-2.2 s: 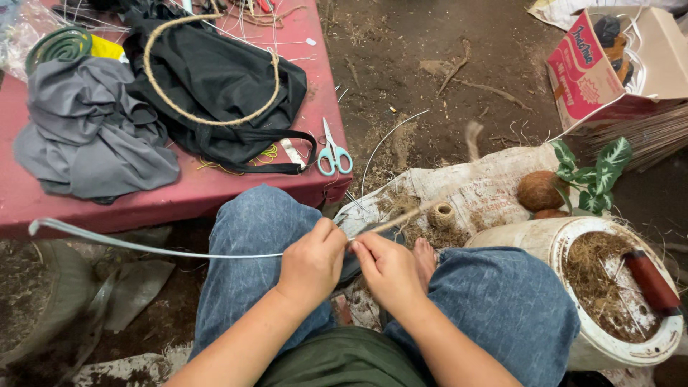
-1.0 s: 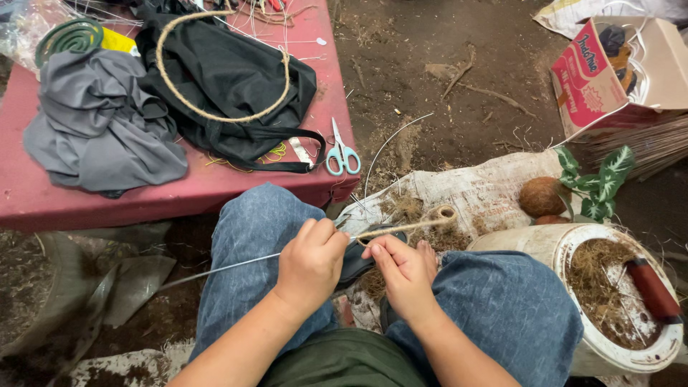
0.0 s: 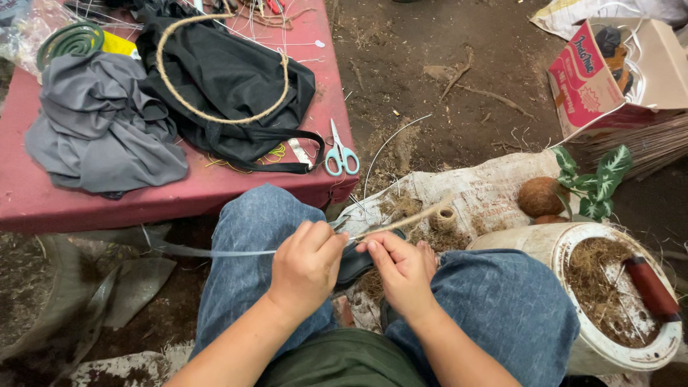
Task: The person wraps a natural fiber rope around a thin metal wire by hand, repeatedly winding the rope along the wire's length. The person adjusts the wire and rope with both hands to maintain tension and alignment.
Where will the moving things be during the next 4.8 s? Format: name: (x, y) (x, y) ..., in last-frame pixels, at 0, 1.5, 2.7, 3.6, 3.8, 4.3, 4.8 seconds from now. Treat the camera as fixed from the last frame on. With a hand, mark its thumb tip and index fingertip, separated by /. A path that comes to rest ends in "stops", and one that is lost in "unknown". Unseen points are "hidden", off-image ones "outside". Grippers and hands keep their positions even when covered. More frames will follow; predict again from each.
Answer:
right hand: (371, 243)/(364, 249) (360, 252)/(351, 252) (359, 251)/(348, 252) (356, 255)/(348, 260) (355, 253)/(346, 258) (357, 252)/(349, 257) (360, 247)/(349, 250)

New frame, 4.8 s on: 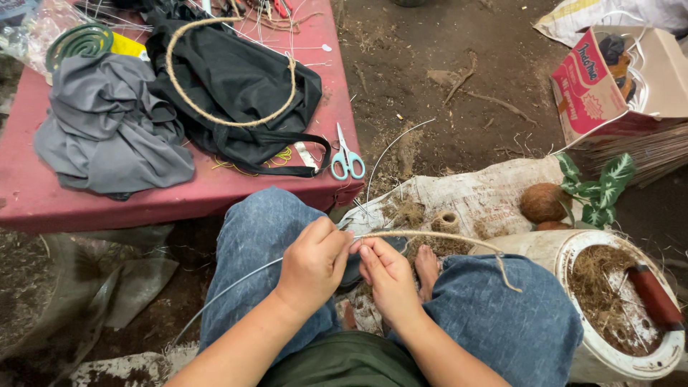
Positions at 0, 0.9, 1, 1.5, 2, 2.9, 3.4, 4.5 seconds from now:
thin metal wire partly wrapped in jute rope: (355, 239) (350, 252) (350, 253) (346, 244) (354, 235) (352, 232) (360, 227) (373, 256)
left hand: (350, 241)/(348, 240) (336, 261)/(342, 251) (336, 258)/(342, 251) (339, 241)/(334, 247) (343, 240)/(350, 232) (342, 235)/(343, 234) (355, 234)/(365, 222) (376, 258)/(369, 257)
right hand: (363, 250)/(352, 253) (356, 261)/(348, 268) (356, 262)/(347, 268) (354, 259)/(345, 263) (365, 251)/(356, 256) (363, 241)/(352, 245) (364, 249)/(357, 251) (380, 266)/(375, 247)

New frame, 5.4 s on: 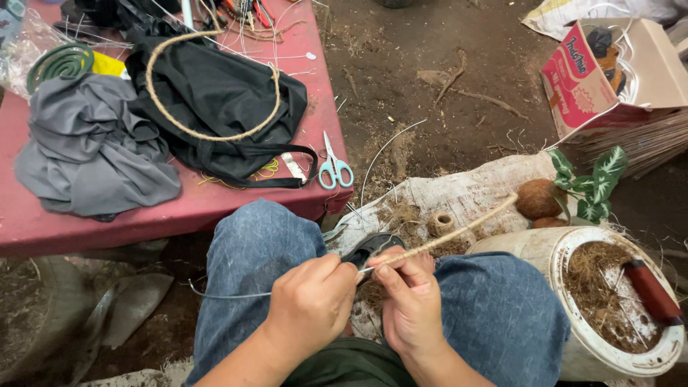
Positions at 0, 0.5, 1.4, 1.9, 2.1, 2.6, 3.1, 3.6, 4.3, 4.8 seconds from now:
thin metal wire partly wrapped in jute rope: (362, 271) (362, 271) (362, 277) (364, 273) (359, 275) (358, 276) (356, 267) (345, 253) (335, 228) (336, 244)
left hand: (356, 280)/(345, 285) (357, 278)/(359, 271) (353, 285)/(352, 286) (360, 281)/(355, 279) (357, 281)/(351, 281) (355, 282)/(346, 285) (350, 275)/(344, 276) (337, 262)/(332, 263) (323, 235)/(322, 232) (328, 250)/(326, 247)
right hand: (377, 269)/(373, 266) (370, 270)/(365, 265) (369, 272)/(367, 274) (369, 272)/(367, 275) (369, 281)/(364, 278) (370, 274)/(363, 277) (367, 270)/(360, 270) (355, 266)/(358, 265) (347, 241)/(347, 236) (344, 255)/(345, 250)

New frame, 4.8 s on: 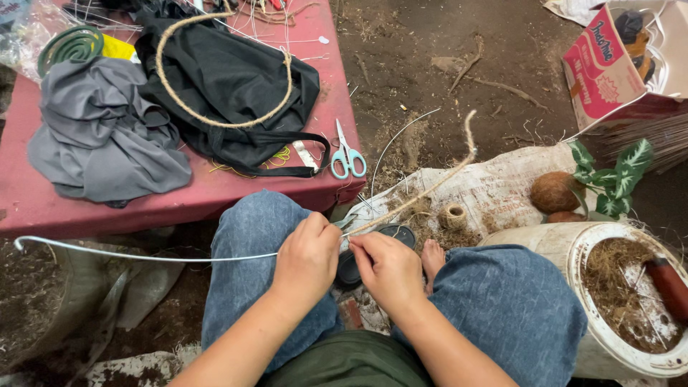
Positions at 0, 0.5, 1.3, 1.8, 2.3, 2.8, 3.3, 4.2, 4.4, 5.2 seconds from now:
thin metal wire partly wrapped in jute rope: (345, 235) (344, 237) (335, 223) (337, 229) (343, 249) (341, 261) (347, 245) (370, 205) (369, 203) (381, 203)
left hand: (337, 241)/(335, 238) (337, 246)/(339, 237) (326, 231)/(322, 226) (327, 240)/(326, 234) (326, 294)/(336, 245) (332, 271)/(329, 270) (337, 252)/(340, 245) (371, 214)/(370, 229) (365, 212)/(366, 216) (369, 218)/(371, 214)
right hand: (353, 247)/(354, 241) (349, 236)/(355, 233) (349, 227)/(350, 225) (344, 232)/(350, 227) (352, 251)/(356, 247) (353, 254)/(356, 250) (361, 246)/(363, 241) (380, 213)/(384, 209) (376, 202)/(380, 197) (384, 209)/(392, 207)

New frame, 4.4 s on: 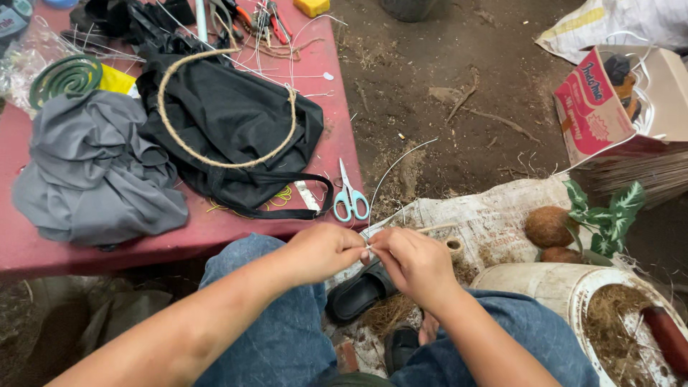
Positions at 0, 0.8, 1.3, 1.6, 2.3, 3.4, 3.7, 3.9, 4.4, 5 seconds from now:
thin metal wire partly wrapped in jute rope: (369, 247) (381, 248) (372, 227) (367, 228) (370, 228) (372, 256) (380, 266) (365, 288) (368, 283) (365, 265)
left hand: (365, 255)/(365, 258) (369, 262)/(371, 257) (359, 237)/(360, 231) (358, 240)/(354, 234) (364, 239)/(357, 238) (363, 263)/(355, 257) (361, 271)/(350, 273) (361, 288)/(361, 300) (362, 277)/(370, 293) (351, 274)/(353, 273)
right hand: (377, 248)/(381, 244) (385, 255)/(393, 254) (376, 237)/(379, 234) (377, 239)/(378, 235) (377, 238)/(376, 237) (380, 257)/(385, 257) (409, 269)/(415, 268) (375, 294)/(379, 291) (381, 287)/(384, 282) (382, 265)/(389, 269)

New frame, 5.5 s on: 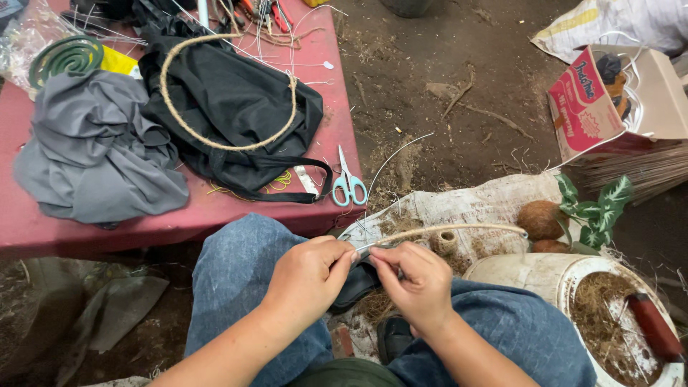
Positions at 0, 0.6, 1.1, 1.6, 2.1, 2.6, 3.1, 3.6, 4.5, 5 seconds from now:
thin metal wire partly wrapped in jute rope: (363, 248) (364, 259) (363, 262) (346, 259) (351, 249) (352, 248) (355, 256) (358, 267) (353, 246) (353, 257)
left hand: (353, 255)/(352, 255) (340, 279)/(341, 271) (344, 276)/(351, 259) (333, 267)/(330, 263) (335, 253)/(338, 251) (339, 253)/(340, 250) (340, 266)/(347, 251) (341, 283)/(350, 265) (340, 258)/(337, 257) (341, 267)/(345, 256)
right hand: (374, 259)/(376, 253) (381, 254)/(388, 250) (376, 256)/(380, 256) (359, 257)/(363, 252) (365, 256)/(372, 257) (365, 255)/(367, 253) (371, 252)/(378, 250) (371, 263)/(374, 258) (374, 252)/(380, 251) (364, 257)/(369, 257)

